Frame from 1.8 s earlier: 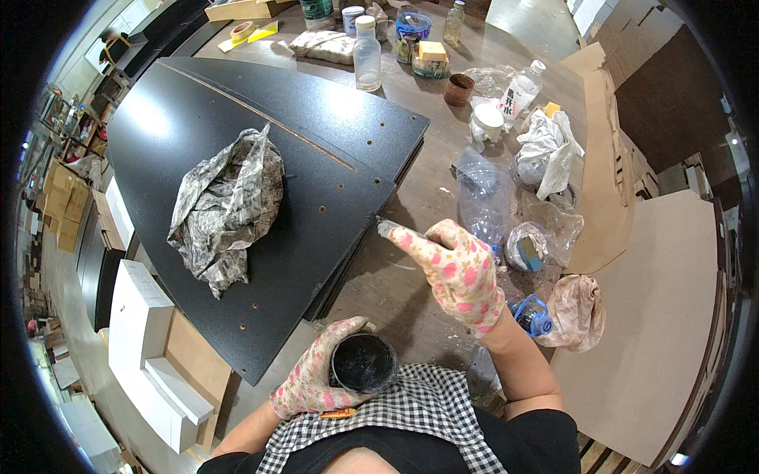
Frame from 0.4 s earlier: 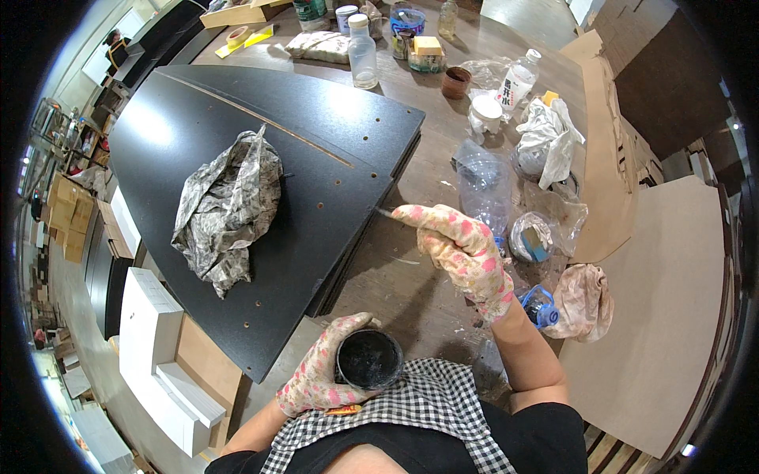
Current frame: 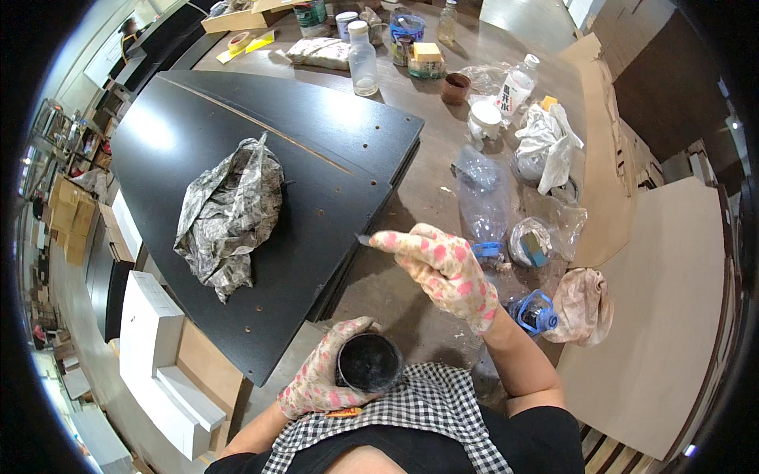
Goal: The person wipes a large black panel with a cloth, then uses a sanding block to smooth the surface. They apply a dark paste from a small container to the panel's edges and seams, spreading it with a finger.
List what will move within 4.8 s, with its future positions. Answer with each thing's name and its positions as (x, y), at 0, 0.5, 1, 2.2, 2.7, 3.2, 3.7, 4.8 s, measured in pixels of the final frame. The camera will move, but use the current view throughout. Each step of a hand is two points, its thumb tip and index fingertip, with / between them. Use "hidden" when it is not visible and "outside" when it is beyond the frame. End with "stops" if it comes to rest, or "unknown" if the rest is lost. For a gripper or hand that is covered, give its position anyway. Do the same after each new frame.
small cup of black paste: (369, 363) (371, 356) (369, 356) (337, 393) (181, 342) (188, 312) (171, 341) (117, 315)
small metal scraper blade: (365, 239) (401, 196) (398, 199) (441, 170) (401, 147) (413, 160) (410, 274) (198, 292)
large curved black panel with groove: (255, 185) (255, 185) (255, 185) (255, 185) (226, 196) (189, 188) (174, 218) (168, 228)
crumpled gray stained cloth: (231, 216) (231, 216) (231, 216) (231, 216) (229, 219) (235, 222) (234, 268) (177, 313)
left hand: (379, 395)/(368, 322) (382, 394)/(369, 316) (380, 394)/(368, 313) (359, 426)/(328, 341) (211, 345)/(158, 319) (216, 324)/(170, 291) (195, 367)/(160, 318) (121, 318)/(113, 300)
right hand: (404, 261)/(378, 238) (433, 226)/(413, 197) (433, 243)/(407, 207) (452, 207)/(447, 172) (413, 171)/(404, 136) (420, 191)/(411, 155) (422, 307)/(411, 263) (206, 302)/(201, 293)

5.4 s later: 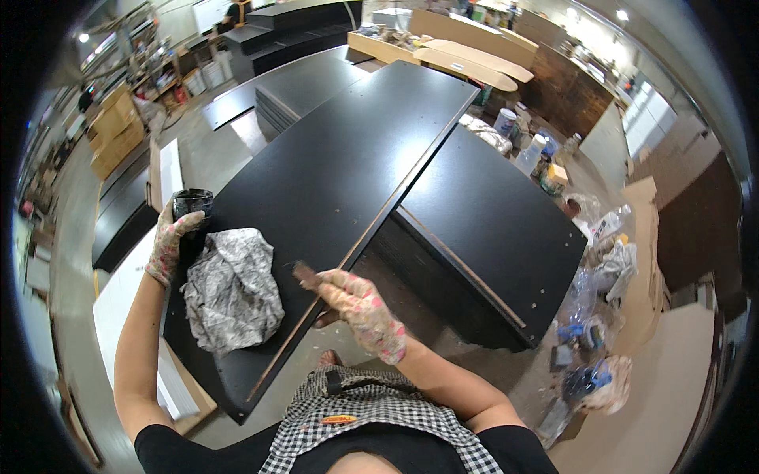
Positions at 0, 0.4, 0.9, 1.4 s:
small cup of black paste: (192, 206) (191, 150) (219, 111) (295, 68)
small metal scraper blade: (306, 276) (264, 230) (230, 206) (234, 149)
large curved black panel with groove: (323, 190) (313, 159) (342, 146) (349, 118)
crumpled gray stained cloth: (232, 290) (185, 232) (194, 180) (249, 111)
left hand: (198, 214)/(196, 197) (194, 150)/(194, 147) (221, 112)/(224, 106) (296, 71)/(300, 64)
right hand: (321, 284)/(305, 280) (272, 242)/(265, 236) (239, 212)/(230, 214) (237, 158)/(234, 155)

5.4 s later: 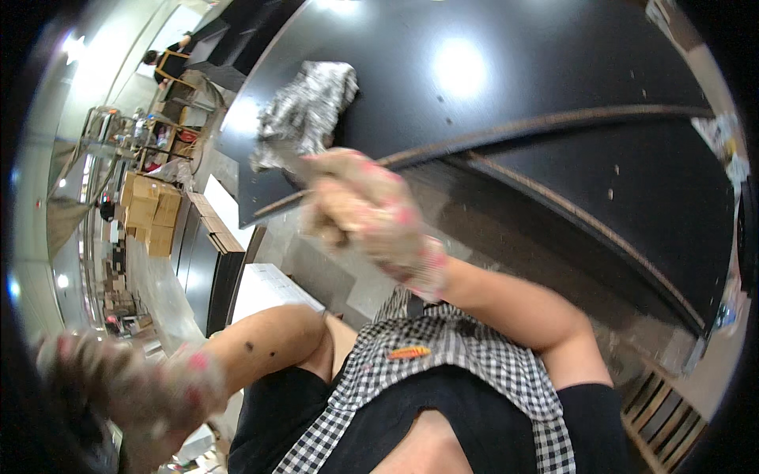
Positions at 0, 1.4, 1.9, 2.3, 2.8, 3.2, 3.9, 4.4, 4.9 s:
small cup of black paste: hidden (349, 223) (345, 236) (373, 252) (376, 259) (382, 260) (387, 253) (395, 258) (406, 261)
small metal scraper blade: (288, 160) (518, 96) (484, 191) (461, 197) (463, 200) (457, 194) (445, 190) (457, 197) (480, 189)
large curved black panel with groove: (439, 83) (449, 93) (452, 105) stops
right hand: (322, 177)/(300, 159) (541, 123)/(527, 98) (504, 226)/(484, 182) (481, 238)/(461, 196) (484, 239)/(465, 203) (490, 242)/(462, 198) (486, 250)/(449, 188) (492, 237)/(469, 201) (506, 242)/(484, 194)

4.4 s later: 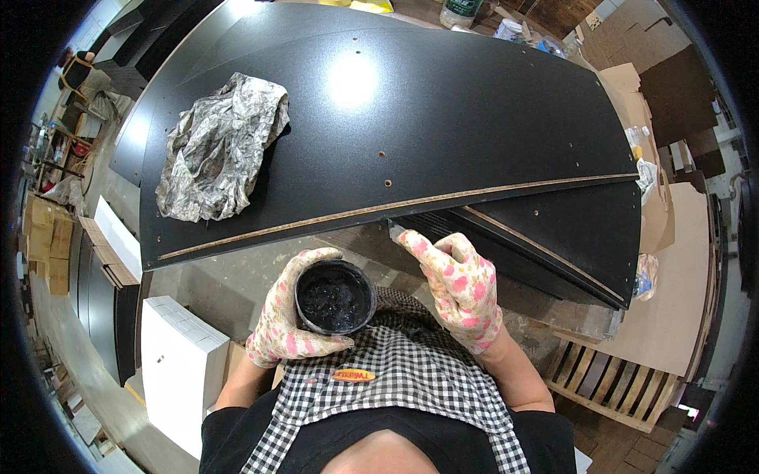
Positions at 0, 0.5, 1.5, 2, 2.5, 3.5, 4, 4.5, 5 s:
small cup of black paste: (336, 297) (348, 299) (351, 308) (349, 305) (346, 302) (386, 301) (486, 316) (517, 303) (447, 288)
small metal scraper blade: (395, 231) (415, 221) (391, 222) (402, 216) (377, 262) (460, 309) (553, 311) (571, 295) (478, 218)
left hand: (350, 350)/(331, 253) (364, 351)/(346, 255) (368, 356)/(346, 264) unknown
right hand: (430, 266)/(410, 236) (440, 267)/(424, 228) (418, 265)/(401, 228) (429, 260)/(416, 220) (412, 291)/(391, 259) (473, 325)/(464, 312) (560, 325)/(558, 309) (575, 316)/(587, 294) (510, 257)/(498, 220)

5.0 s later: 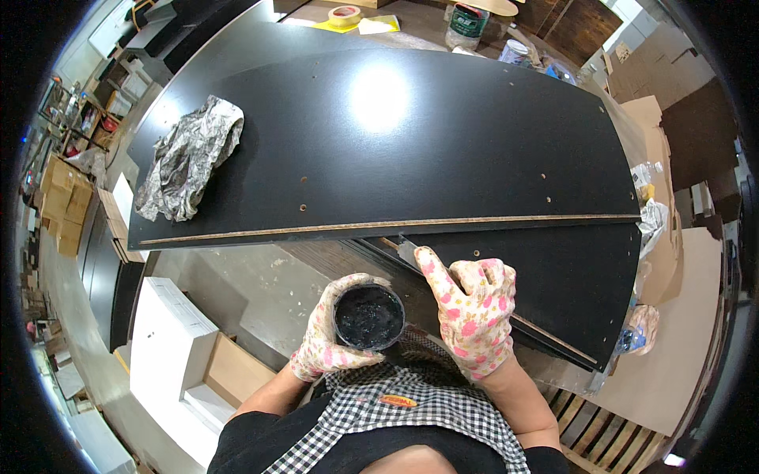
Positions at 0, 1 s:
small metal scraper blade: (408, 251) (450, 285)
left hand: (384, 367)/(365, 275) (383, 367)/(382, 275)
right hand: (446, 297)/(425, 257) (472, 318)/(467, 286)

